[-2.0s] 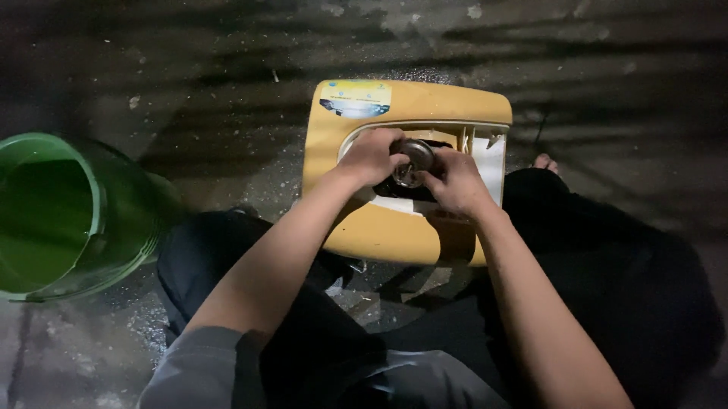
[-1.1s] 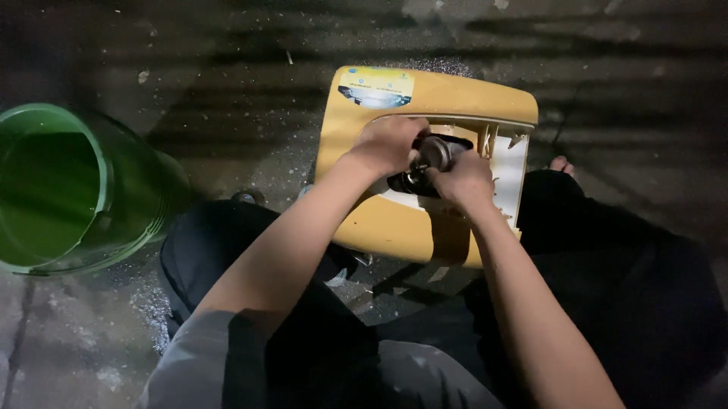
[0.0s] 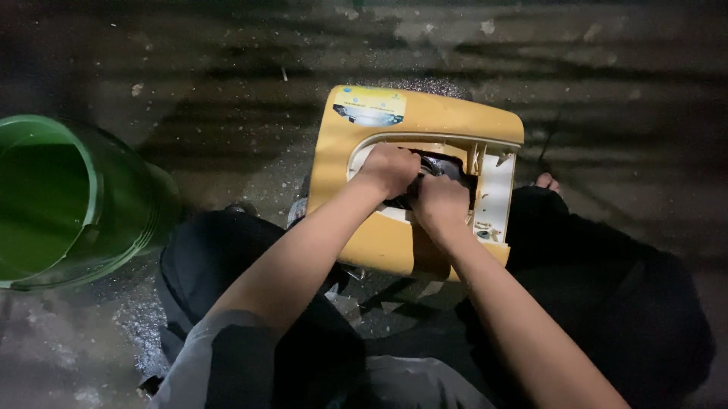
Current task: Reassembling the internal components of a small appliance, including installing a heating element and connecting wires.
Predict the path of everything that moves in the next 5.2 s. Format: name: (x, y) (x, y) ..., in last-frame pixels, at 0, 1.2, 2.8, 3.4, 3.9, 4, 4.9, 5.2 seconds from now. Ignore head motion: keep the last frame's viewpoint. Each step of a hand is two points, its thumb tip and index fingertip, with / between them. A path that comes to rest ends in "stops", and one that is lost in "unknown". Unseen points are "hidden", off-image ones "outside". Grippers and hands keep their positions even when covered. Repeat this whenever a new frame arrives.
round metal heating element: (422, 174) (411, 170) (446, 161) (441, 171) (416, 177) (413, 177) (413, 173) (413, 171)
black ring nut: (240, 210) (240, 210) (240, 210) (240, 210) (185, 188) (194, 166) (425, 176) (420, 173)
left hand: (406, 180)/(404, 172) (393, 180)/(392, 188) (223, 258)/(229, 242) (244, 230)/(237, 225) (164, 211)/(147, 203) (166, 188)/(152, 165) (454, 198)/(426, 172) (436, 195)/(419, 189)
right hand: (423, 196)/(425, 202) (419, 180)/(423, 174) (458, 181)/(464, 149) (448, 203)/(455, 200) (421, 207)/(433, 201) (421, 207)/(431, 200) (413, 211)/(416, 184) (421, 204)/(424, 191)

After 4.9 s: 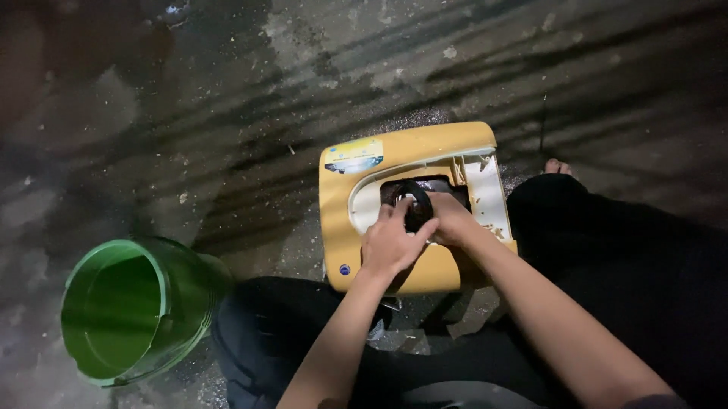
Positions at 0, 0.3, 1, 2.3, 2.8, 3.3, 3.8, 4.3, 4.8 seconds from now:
left hand: (435, 219)/(411, 202) (425, 220)/(409, 218) (422, 228)/(412, 223) (419, 221)/(416, 192) (423, 221)/(401, 208) (406, 214)/(404, 211) (401, 214)/(392, 214) (404, 211)/(395, 213) (413, 210)/(404, 214)
right hand: (419, 238)/(414, 213) (422, 230)/(421, 218) (422, 229)/(428, 220) (421, 214)/(421, 211) (421, 214)/(420, 209) (429, 227)/(419, 212) (421, 218)/(421, 212) (428, 220)/(426, 209) (424, 237)/(421, 213)

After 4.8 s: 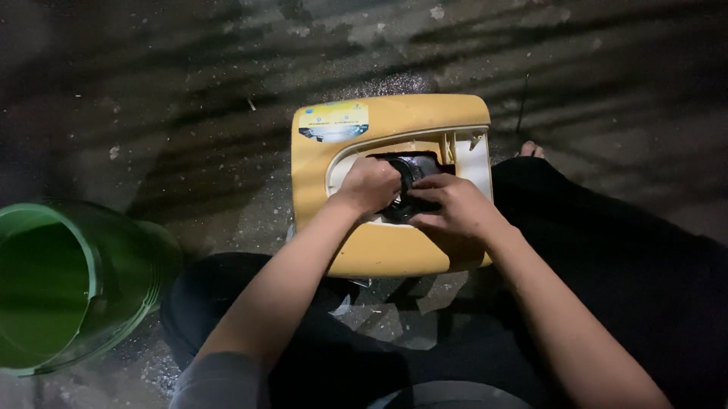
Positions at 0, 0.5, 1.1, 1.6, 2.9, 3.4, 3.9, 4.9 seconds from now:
left hand: (396, 187)/(386, 191) (390, 192)/(381, 195) (392, 190)/(382, 189) (390, 190)/(377, 190) (393, 188)/(378, 188) (403, 199)/(388, 170) (399, 205)/(383, 198) (385, 201)/(391, 211)
right hand: (413, 220)/(411, 193) (402, 212)/(406, 189) (394, 214)/(399, 204) (389, 207)/(398, 195) (404, 180)/(407, 183) (417, 184)/(410, 184) (414, 190)/(411, 189) (415, 209)/(409, 190)

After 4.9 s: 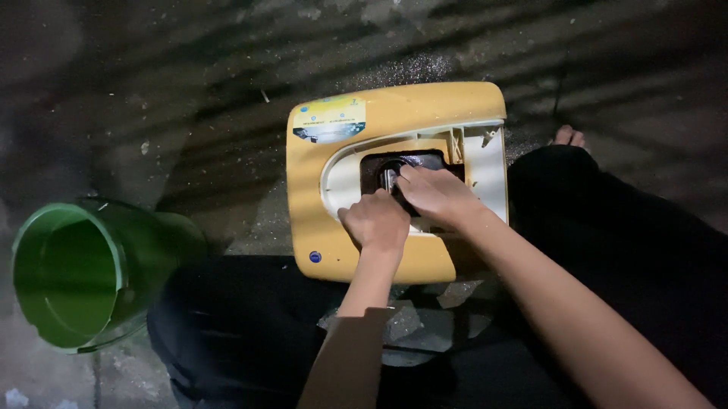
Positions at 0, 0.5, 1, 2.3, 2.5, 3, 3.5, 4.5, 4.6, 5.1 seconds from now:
left hand: (379, 208)/(388, 218) (387, 203)/(389, 211) (384, 206)/(391, 216) (379, 190)/(379, 192) (379, 190)/(378, 194) (385, 193)/(384, 199) (390, 196)/(385, 210) (386, 195)/(382, 211) (385, 196)/(382, 211) (392, 205)/(381, 210)
right hand: (419, 213)/(412, 193) (413, 196)/(409, 192) (413, 212)/(407, 195) (417, 208)/(407, 187) (416, 210)/(408, 185) (423, 212)/(412, 196) (401, 178)/(410, 162) (404, 186)/(408, 177) (405, 194)/(406, 184) (407, 215)/(406, 207)

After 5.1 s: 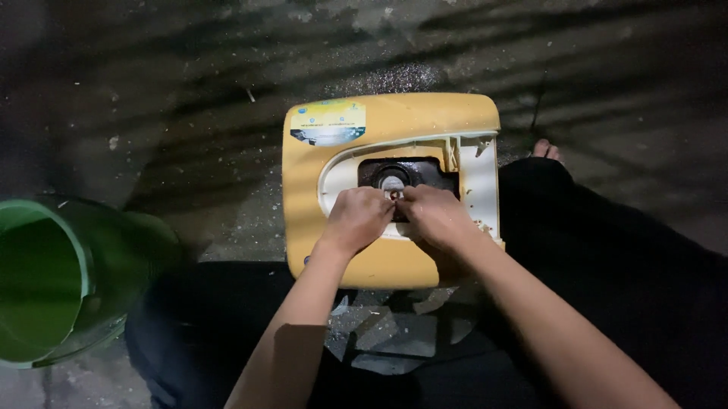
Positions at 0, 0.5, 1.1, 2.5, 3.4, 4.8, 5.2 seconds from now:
left hand: (393, 210)/(381, 215) (394, 181)/(398, 144) (389, 209)/(378, 207) (385, 207)/(384, 213) (389, 204)/(387, 209) (390, 210)/(386, 207) (384, 203)/(379, 210)
right hand: (406, 220)/(405, 213) (406, 219)/(406, 215) (407, 223)/(411, 216) (396, 171)/(413, 166) (402, 218)/(402, 206) (399, 226)/(408, 218) (397, 226)/(410, 217)

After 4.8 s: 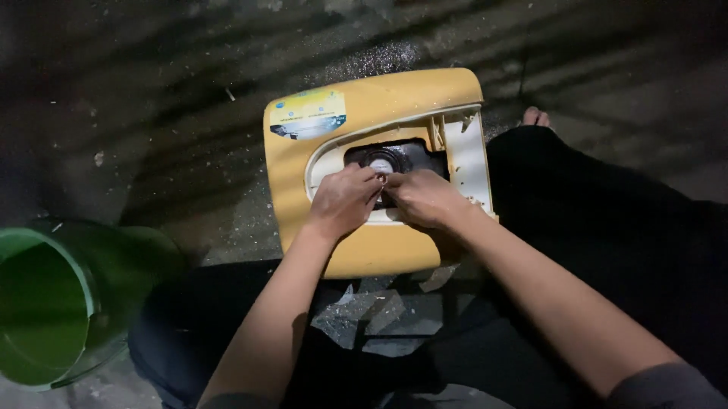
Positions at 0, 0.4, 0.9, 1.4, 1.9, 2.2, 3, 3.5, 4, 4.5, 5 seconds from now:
left hand: (379, 198)/(376, 195) (373, 192)/(369, 199) (376, 164)/(365, 153) (379, 153)/(371, 141) (380, 143)/(382, 136) (374, 150)/(370, 142) (382, 193)/(368, 198) (382, 195)/(371, 199) (382, 197)/(369, 199) (382, 192)/(372, 200) (374, 195)/(368, 202)
right hand: (390, 212)/(398, 203) (388, 213)/(400, 203) (398, 207)/(401, 203) (395, 211)/(396, 202) (396, 209)/(397, 203) (399, 209)/(399, 202) (390, 212)/(406, 206) (391, 214)/(401, 202) (397, 212)/(398, 204) (381, 180)/(389, 183) (373, 171)/(388, 178)

